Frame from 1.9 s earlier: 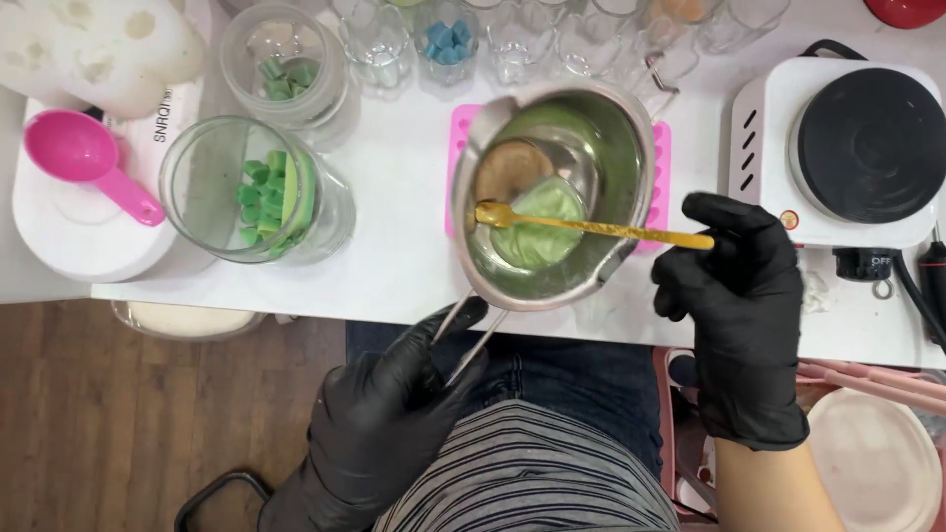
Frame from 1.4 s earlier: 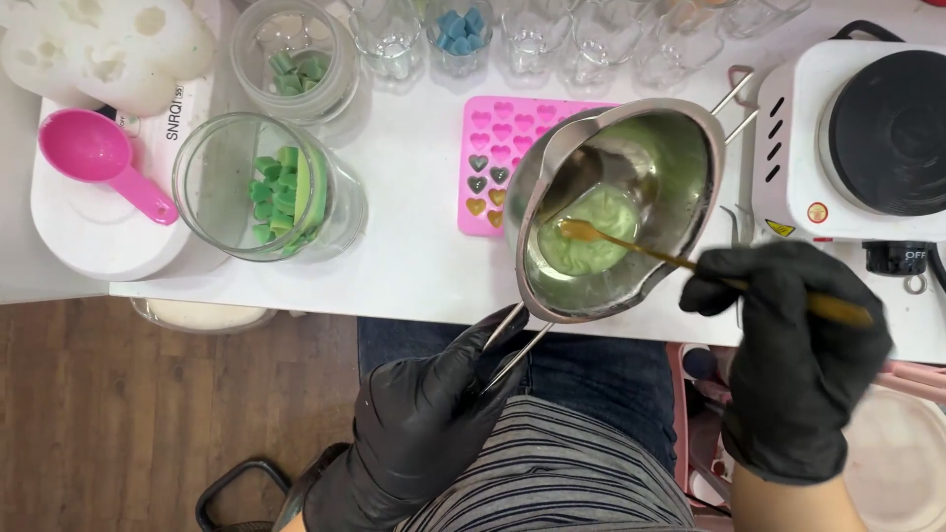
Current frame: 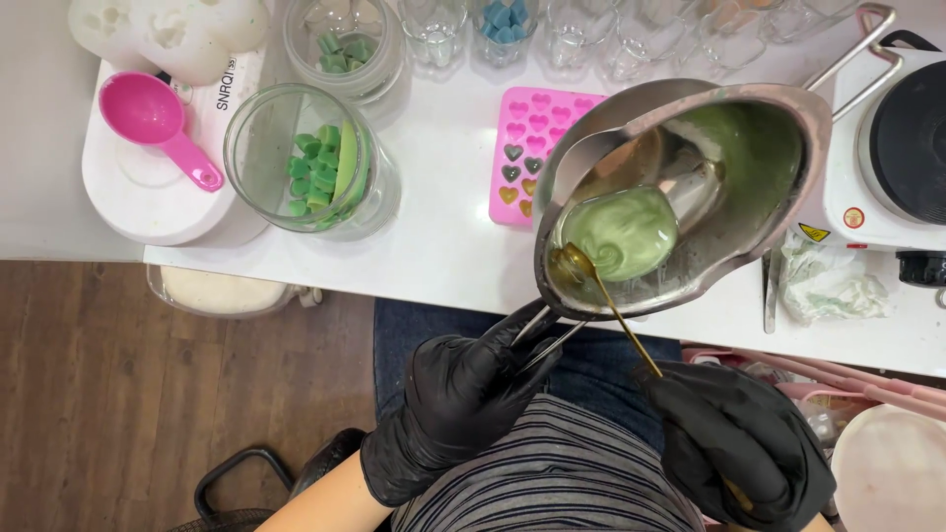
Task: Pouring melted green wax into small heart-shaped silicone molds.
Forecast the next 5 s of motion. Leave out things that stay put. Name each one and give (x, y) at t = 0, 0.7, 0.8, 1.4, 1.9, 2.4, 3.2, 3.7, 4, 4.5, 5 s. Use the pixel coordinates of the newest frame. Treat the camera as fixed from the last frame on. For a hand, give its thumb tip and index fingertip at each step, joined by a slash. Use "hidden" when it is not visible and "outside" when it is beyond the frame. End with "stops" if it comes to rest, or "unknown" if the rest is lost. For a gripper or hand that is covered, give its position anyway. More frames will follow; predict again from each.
steel melting pot: (677, 198) (679, 206) (679, 206) (656, 226) (666, 229) (668, 218) (666, 213) (664, 209) (667, 209) (653, 197) (655, 199)
long gold spoon: (650, 366) (665, 371) (682, 380) (788, 289) (792, 295) (788, 295) (794, 294) (796, 293) (796, 294) (807, 293) (793, 282)
left hand: (553, 354)/(540, 295) (552, 351)/(548, 295) (552, 349)/(547, 297) (540, 342)/(545, 293) (535, 339)/(549, 288) (538, 326)/(549, 278) (533, 321)/(547, 276) (529, 316)/(545, 275) (530, 320)/(546, 275) stops
right hand: (679, 429)/(684, 375) (683, 425)/(681, 381) (685, 418)/(683, 378) (820, 321)/(787, 311) (815, 320)/(792, 305) (807, 322)/(792, 303) (808, 321)/(796, 300) (805, 320)/(796, 300) (803, 320)/(794, 299) (817, 322)/(803, 303) (800, 308)/(787, 289)

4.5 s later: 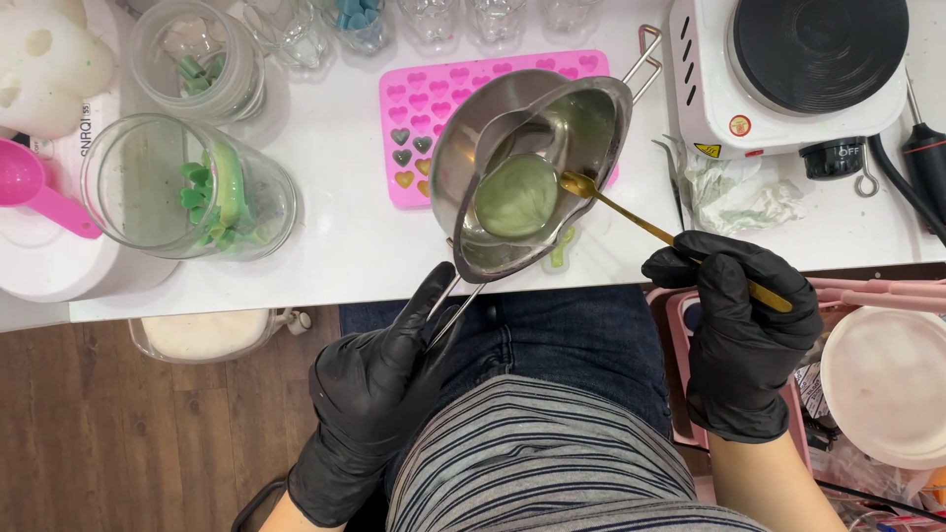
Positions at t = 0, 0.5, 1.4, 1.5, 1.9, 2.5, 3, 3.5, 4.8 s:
steel melting pot: (532, 174) (533, 176) (527, 176) (526, 175) (506, 163) (487, 148) stops
long gold spoon: (674, 242) (656, 235) (631, 225) (630, 226) (642, 232) (661, 259) (664, 260) (665, 264) (651, 235)
left hand: (449, 327)/(434, 275) (447, 327)/(432, 274) (450, 324)/(430, 270) (450, 326)/(429, 271) (445, 323)/(418, 264) (421, 314)/(403, 261) (419, 312)/(396, 257) stops
right hand: (715, 262)/(702, 246) (695, 252)/(683, 235) (674, 221)/(652, 215) (669, 218)/(647, 213) (705, 231)/(678, 225) (716, 260)/(689, 254) (715, 265)/(692, 254) (714, 268)/(692, 266) (711, 238)/(688, 226)

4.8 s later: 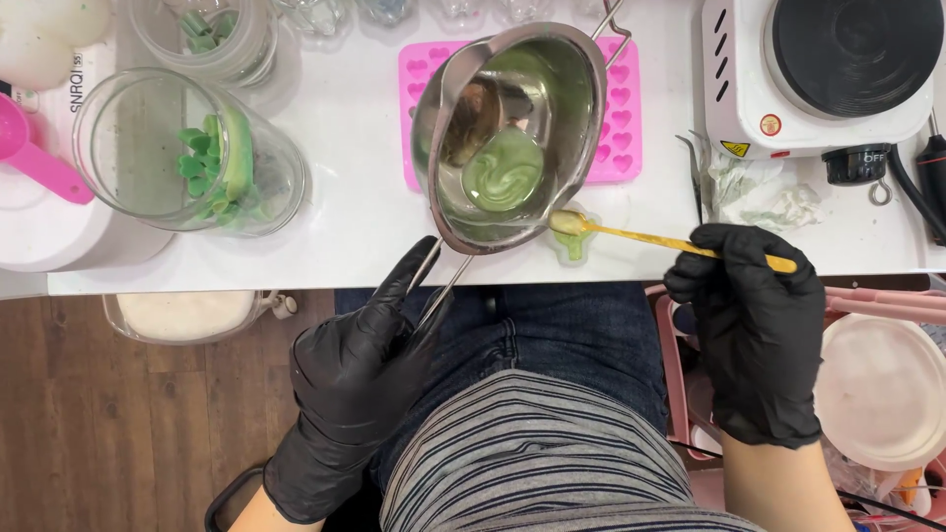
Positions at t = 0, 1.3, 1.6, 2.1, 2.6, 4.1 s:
steel melting pot: (511, 137) (505, 133) (495, 138) (408, 94) (387, 80) (399, 71)
long gold spoon: (673, 244) (682, 212) (613, 256) (605, 159) (537, 121) (522, 123)
left hand: (436, 303)/(416, 246) (429, 300)/(410, 241) (429, 305)/(404, 248) (373, 276)/(339, 218) (356, 263)/(319, 203) (352, 243)/(316, 190)
right hand: (735, 251)/(711, 238) (750, 226)/(725, 215) (631, 255)/(630, 227) (676, 178)/(660, 150) (586, 139)/(577, 107) (569, 132)/(562, 105)

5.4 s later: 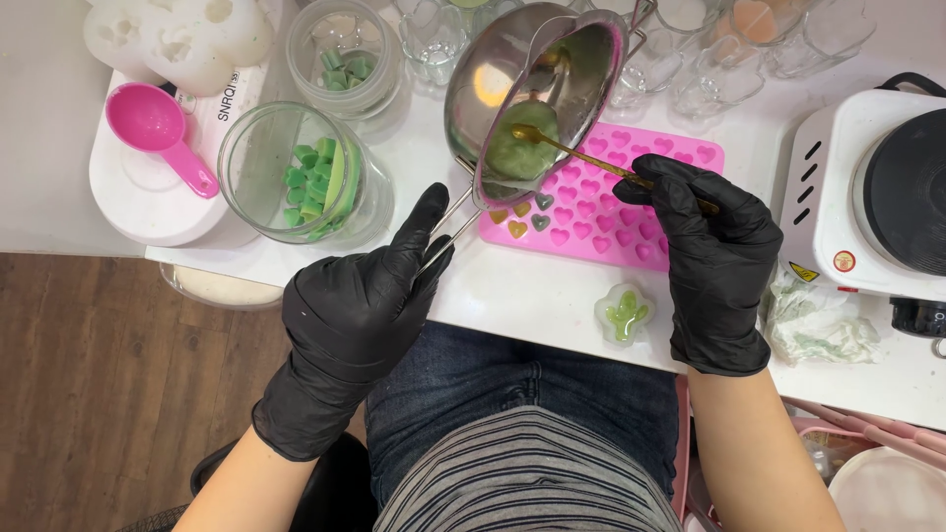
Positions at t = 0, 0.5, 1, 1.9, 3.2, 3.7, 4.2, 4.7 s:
steel melting pot: (538, 103) (540, 100) (541, 95) (533, 92) (528, 75) (534, 75) stops
left hand: (435, 246)/(434, 192) (436, 242)/(435, 189) (434, 244)/(430, 187) (435, 244)/(430, 183) (431, 227)/(427, 167) stops
right hand: (659, 187)/(657, 162) (659, 186)/(658, 159) (660, 188)/(659, 161) (667, 215)/(691, 195) (665, 213)/(679, 189) (664, 211)/(676, 188) unknown

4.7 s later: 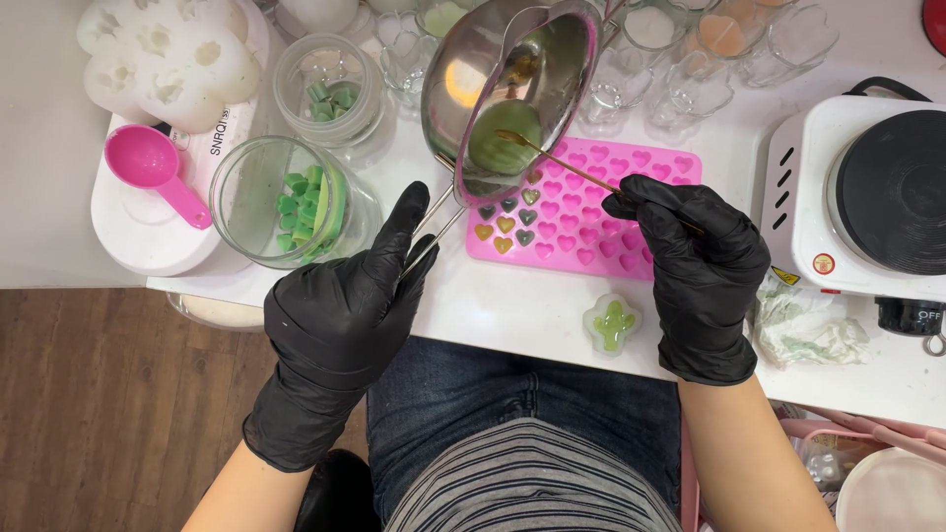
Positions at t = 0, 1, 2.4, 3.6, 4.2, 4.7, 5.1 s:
steel melting pot: (511, 98) (491, 92) (481, 103) (487, 102) (467, 98) (466, 96) (459, 85)
left hand: (420, 245)/(414, 190) (413, 248)/(403, 186) (400, 251)/(388, 200) (398, 253)/(391, 199) (399, 249)/(384, 192) (397, 251)/(379, 192) (395, 239)/(376, 181)

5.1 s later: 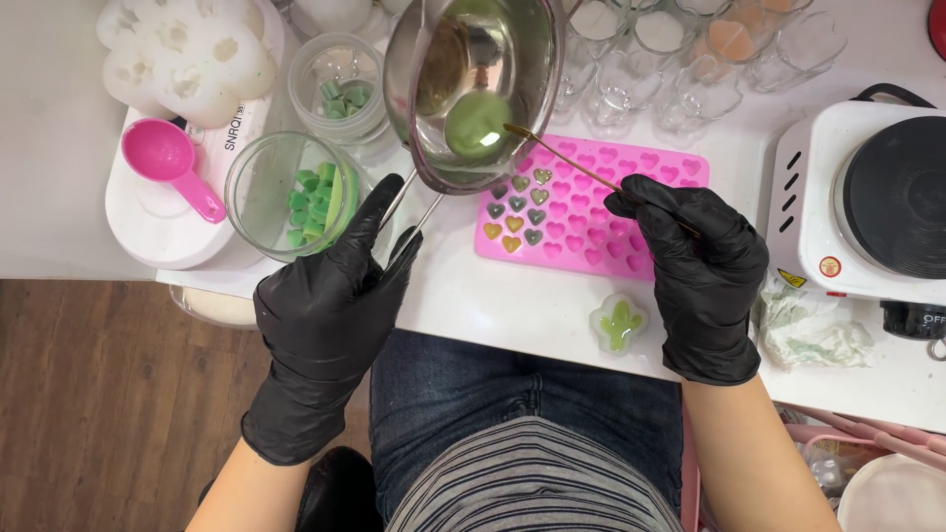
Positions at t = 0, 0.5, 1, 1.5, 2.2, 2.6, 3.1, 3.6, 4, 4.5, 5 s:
steel melting pot: (475, 86) (490, 82) (497, 83) (500, 84) (500, 85) (501, 85) (500, 83) (481, 78) (476, 76) (464, 84) (476, 86)

